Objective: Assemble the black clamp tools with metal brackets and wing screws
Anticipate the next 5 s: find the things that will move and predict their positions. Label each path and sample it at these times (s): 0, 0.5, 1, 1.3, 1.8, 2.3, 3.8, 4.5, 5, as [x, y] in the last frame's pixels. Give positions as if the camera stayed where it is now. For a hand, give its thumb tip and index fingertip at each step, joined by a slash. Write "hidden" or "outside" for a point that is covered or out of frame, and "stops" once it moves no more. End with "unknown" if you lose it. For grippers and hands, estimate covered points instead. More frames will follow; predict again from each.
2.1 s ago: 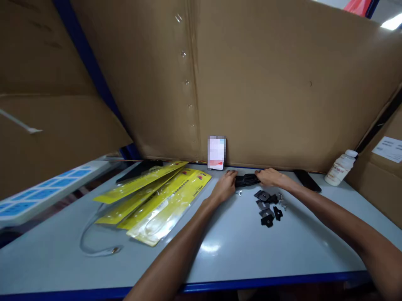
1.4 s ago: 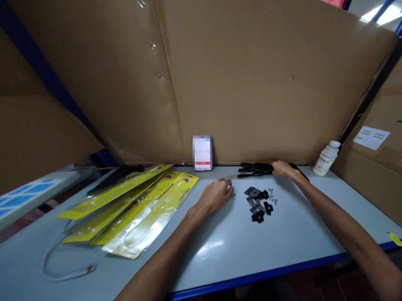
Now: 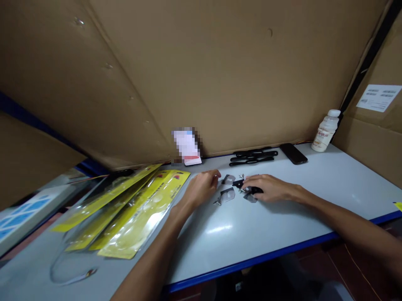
black clamp handle: [251, 161] [250, 162] [252, 162] [257, 161] [243, 169] [231, 153] [238, 174] stops
square metal bracket: [250, 197] [246, 188] stops
black plastic clamp plate: [254, 191] [264, 194] stops
left hand: [214, 179]/[220, 178] [231, 190]/[224, 196] [223, 175]/[227, 179] [214, 179]/[225, 165] [233, 177]/[229, 177] [219, 164]/[212, 177] [227, 182]/[222, 190] [231, 178]/[228, 186] [232, 176]/[230, 183]
right hand: [256, 194]/[240, 191] [272, 158]/[269, 158] [264, 163]/[264, 161] [268, 163]/[268, 163] [249, 168]/[251, 170] [245, 146]/[245, 146] [242, 170]/[242, 173] [238, 175]/[236, 169] [237, 184]/[231, 172]

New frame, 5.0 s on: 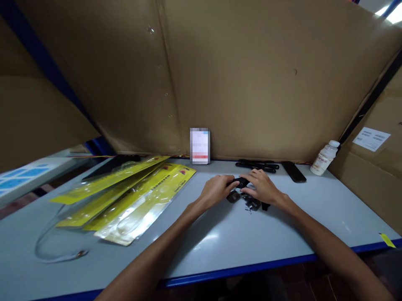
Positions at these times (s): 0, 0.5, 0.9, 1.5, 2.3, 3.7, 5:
black clamp handle: [242, 181] [239, 179] [229, 173] [234, 176] [250, 192] [238, 175] hidden
square metal bracket: [249, 196] [249, 196] [248, 195] [253, 192] [245, 188] [232, 182] hidden
left hand: [238, 182]/[233, 189] [234, 185]/[226, 187] [227, 173]/[221, 183] [225, 175]/[218, 186] [240, 193]/[232, 200] [231, 180]/[223, 188] unknown
right hand: [241, 190]/[237, 178] [261, 170]/[262, 174] [250, 201]/[246, 191] [254, 196]/[251, 188] [249, 185]/[248, 185] unknown

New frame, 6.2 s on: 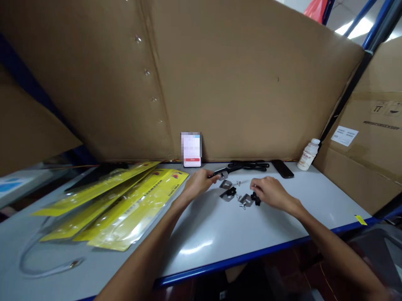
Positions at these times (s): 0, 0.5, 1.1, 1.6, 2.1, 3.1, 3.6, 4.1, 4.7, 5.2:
black clamp handle: [226, 170] [225, 173] [231, 182] [230, 186] [229, 182] [231, 181] [231, 180] [231, 181] [230, 182] [229, 175]
square metal bracket: [224, 175] [223, 176] [230, 186] [228, 189] hidden hidden hidden hidden hidden [226, 181]
black plastic clamp plate: [231, 191] [233, 195] [236, 180] [232, 188] [231, 184] [232, 182] [232, 183] [232, 183] [232, 184] [226, 177]
left hand: [220, 176]/[213, 185] [221, 177]/[212, 186] [232, 187]/[220, 195] [232, 188]/[224, 197] [230, 185]/[219, 193] [227, 184]/[221, 191] [228, 184]/[221, 192] [228, 185]/[220, 193] [227, 185]/[221, 192] [221, 179]/[214, 186]
right hand: [254, 189]/[253, 194] [235, 193]/[236, 195] [238, 179]/[239, 178] [233, 185]/[230, 187] [230, 194]/[226, 179] [233, 190]/[233, 180] [235, 188]/[232, 178] [236, 187]/[231, 180] [236, 188]/[231, 180] [250, 169]/[246, 169]

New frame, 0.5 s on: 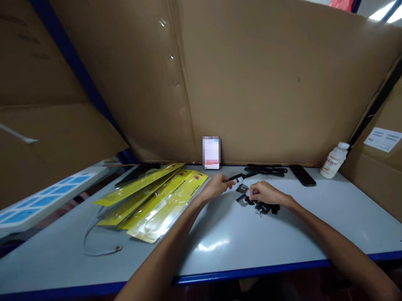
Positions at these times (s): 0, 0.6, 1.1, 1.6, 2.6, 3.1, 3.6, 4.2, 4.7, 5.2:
black clamp handle: [242, 176] [248, 187] [247, 191] [246, 186] [248, 185] [247, 185] [247, 186] [247, 186] [246, 179] [242, 176]
square metal bracket: [239, 180] [246, 191] [244, 194] hidden hidden hidden hidden hidden [242, 185] [239, 182]
black plastic clamp plate: [249, 200] [252, 185] [248, 192] [247, 189] [249, 187] [249, 187] [248, 188] [248, 188] [243, 181] [240, 178]
left hand: [238, 181]/[229, 189] [248, 192]/[236, 200] [249, 194]/[240, 202] [246, 190]/[235, 197] [244, 188]/[237, 195] [244, 188]/[237, 195] [244, 190]/[237, 196] [244, 190]/[238, 196] [238, 183]/[231, 190] [236, 180]/[230, 187]
right hand: [251, 198]/[252, 200] [254, 184]/[255, 184] [249, 190]/[246, 191] [246, 199]/[242, 183] [249, 195]/[249, 184] [251, 193]/[248, 183] [253, 192]/[247, 185] [252, 193]/[248, 185] [267, 174]/[263, 174] [256, 187]/[255, 188]

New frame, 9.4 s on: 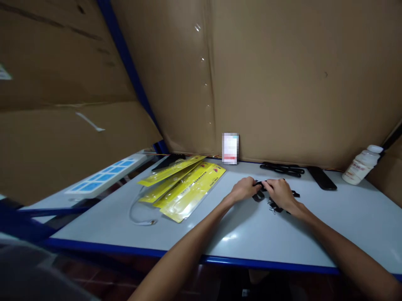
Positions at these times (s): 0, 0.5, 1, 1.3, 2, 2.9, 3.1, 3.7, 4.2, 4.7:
right hand: [264, 182]/[268, 192] [267, 189]/[268, 192] [266, 186]/[267, 192] [265, 187]/[260, 189] [267, 186]/[263, 188] [266, 185]/[261, 187] [269, 184]/[265, 187] [264, 191]/[271, 186] stops

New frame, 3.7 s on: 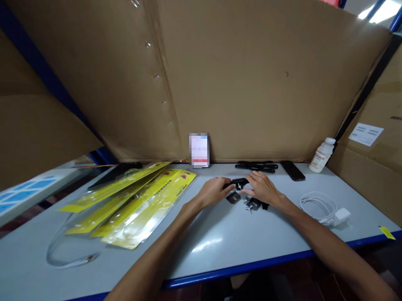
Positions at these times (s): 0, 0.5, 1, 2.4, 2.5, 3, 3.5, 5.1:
black clamp handle: [239, 181] [239, 183] [238, 184] [238, 181] [238, 182] [236, 178] [237, 175] [245, 173]
left hand: [234, 185]/[228, 193] [234, 188]/[226, 196] [233, 187]/[225, 196] [235, 187]/[227, 194] [234, 187]/[226, 195] [231, 182]/[224, 190] [234, 180]/[227, 186] [238, 182]/[233, 186]
right hand: [240, 191]/[246, 185] [241, 193]/[247, 187] [240, 192]/[246, 186] [236, 192]/[246, 184] [235, 192]/[246, 183] [243, 180]/[244, 178] [240, 179]/[242, 186] [244, 179]/[245, 183]

